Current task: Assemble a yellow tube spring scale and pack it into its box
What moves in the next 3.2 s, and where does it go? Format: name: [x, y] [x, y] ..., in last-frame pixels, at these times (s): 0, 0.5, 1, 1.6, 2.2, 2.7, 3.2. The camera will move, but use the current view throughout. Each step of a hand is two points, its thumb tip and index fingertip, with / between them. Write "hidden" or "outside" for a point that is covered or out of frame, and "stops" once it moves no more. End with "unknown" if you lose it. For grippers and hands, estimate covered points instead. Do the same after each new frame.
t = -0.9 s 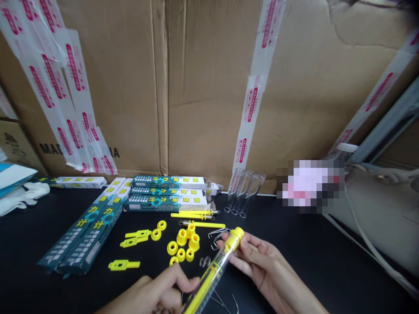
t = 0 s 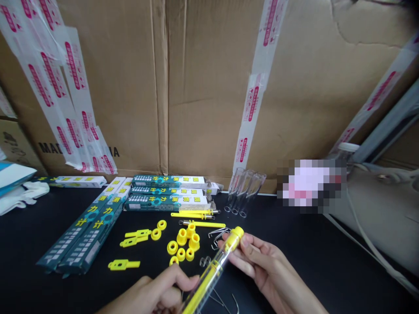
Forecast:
yellow and clear tube spring scale: [209, 277] [208, 274] [203, 249] [206, 248] [206, 254] [207, 254] [206, 264]
left hand: [183, 300]/[190, 300] [192, 289]/[193, 301] [172, 249]/[190, 254] [177, 258]/[197, 243] [168, 305]/[198, 247] [173, 267]/[197, 249] [177, 304]/[200, 255]
right hand: [237, 236]/[227, 238] [236, 233]/[228, 219] [238, 232]/[235, 219] [240, 231]/[235, 216] [241, 227]/[236, 218] [243, 227]/[234, 219] [244, 228]/[235, 222]

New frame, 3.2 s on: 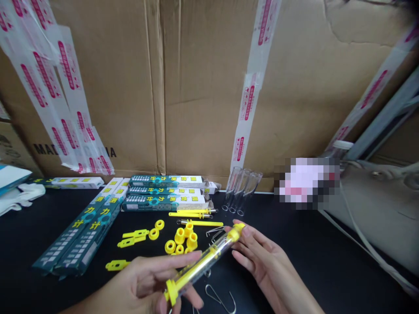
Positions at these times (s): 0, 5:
yellow and clear tube spring scale: [204, 263] [200, 283]
right hand: [241, 227]/[232, 221] [232, 242]/[228, 240]

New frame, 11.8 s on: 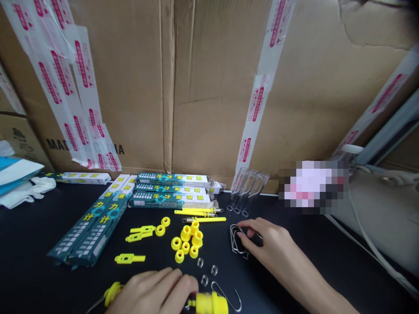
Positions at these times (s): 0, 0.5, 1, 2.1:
bent metal wire handle: [245, 235] [262, 232] [247, 261] [231, 282]
right hand: [242, 232]/[236, 228] [244, 225]/[243, 218] [246, 263]/[229, 233] [236, 272]/[226, 284]

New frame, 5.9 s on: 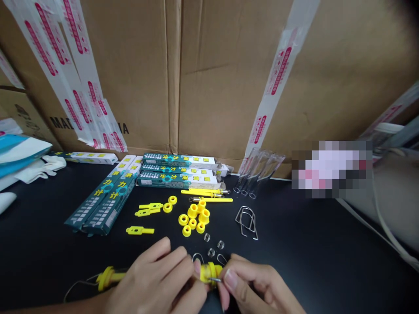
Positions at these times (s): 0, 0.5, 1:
yellow and clear tube spring scale: [160, 276] [161, 272] [161, 287]
left hand: [187, 277]/[201, 284] [193, 288]/[200, 292] [229, 292]/[208, 277]

